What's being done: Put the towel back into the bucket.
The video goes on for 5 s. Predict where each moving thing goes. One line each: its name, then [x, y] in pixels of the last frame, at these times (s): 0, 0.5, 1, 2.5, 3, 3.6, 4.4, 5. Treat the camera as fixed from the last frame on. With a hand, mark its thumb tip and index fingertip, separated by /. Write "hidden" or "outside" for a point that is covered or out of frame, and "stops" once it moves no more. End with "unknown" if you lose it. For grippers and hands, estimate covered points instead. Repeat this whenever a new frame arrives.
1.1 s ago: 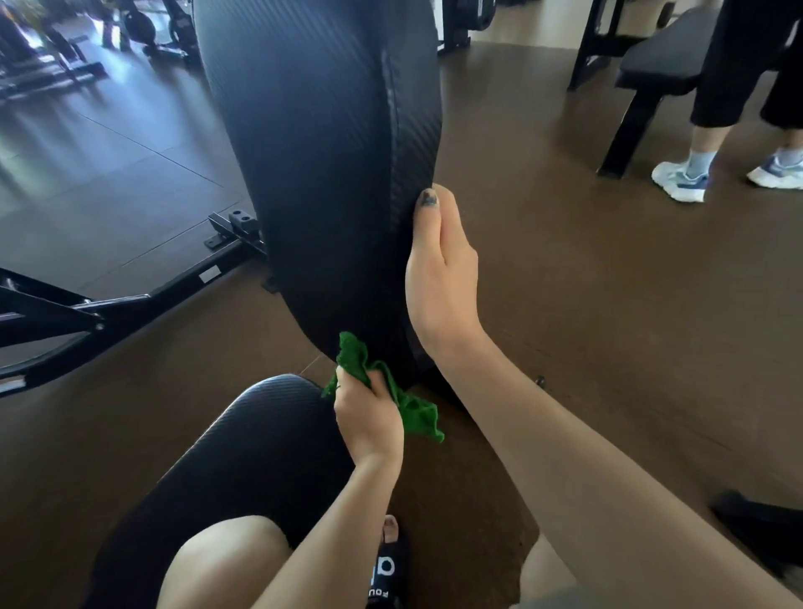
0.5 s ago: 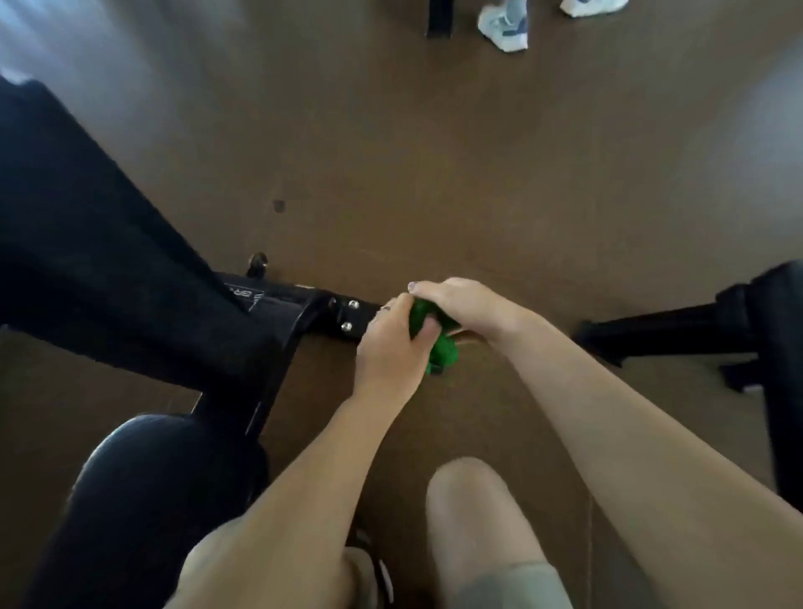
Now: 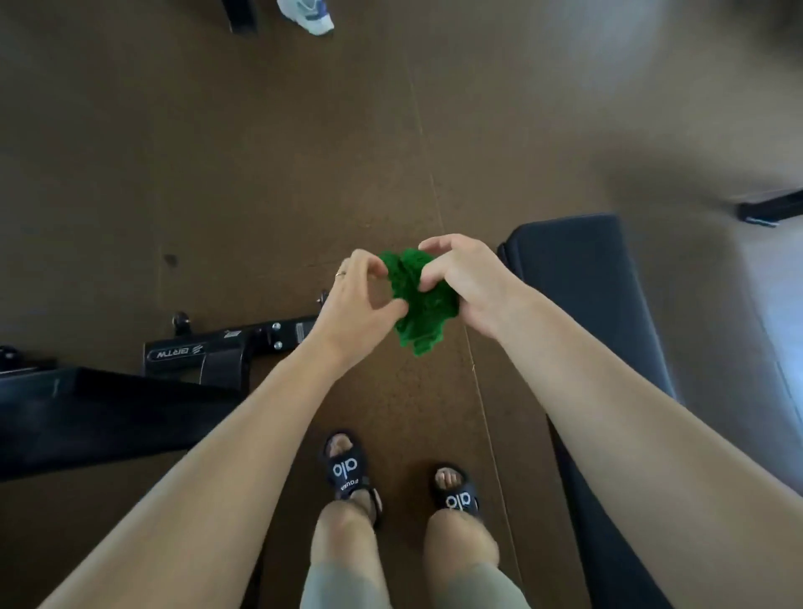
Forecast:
green towel: [420, 299] [536, 137] outside outside outside outside outside outside
left hand: [405, 302]/[394, 277] [508, 136]/[499, 101] outside outside outside outside outside outside
right hand: [423, 291]/[414, 254] [578, 148]/[553, 112] outside outside outside outside outside outside

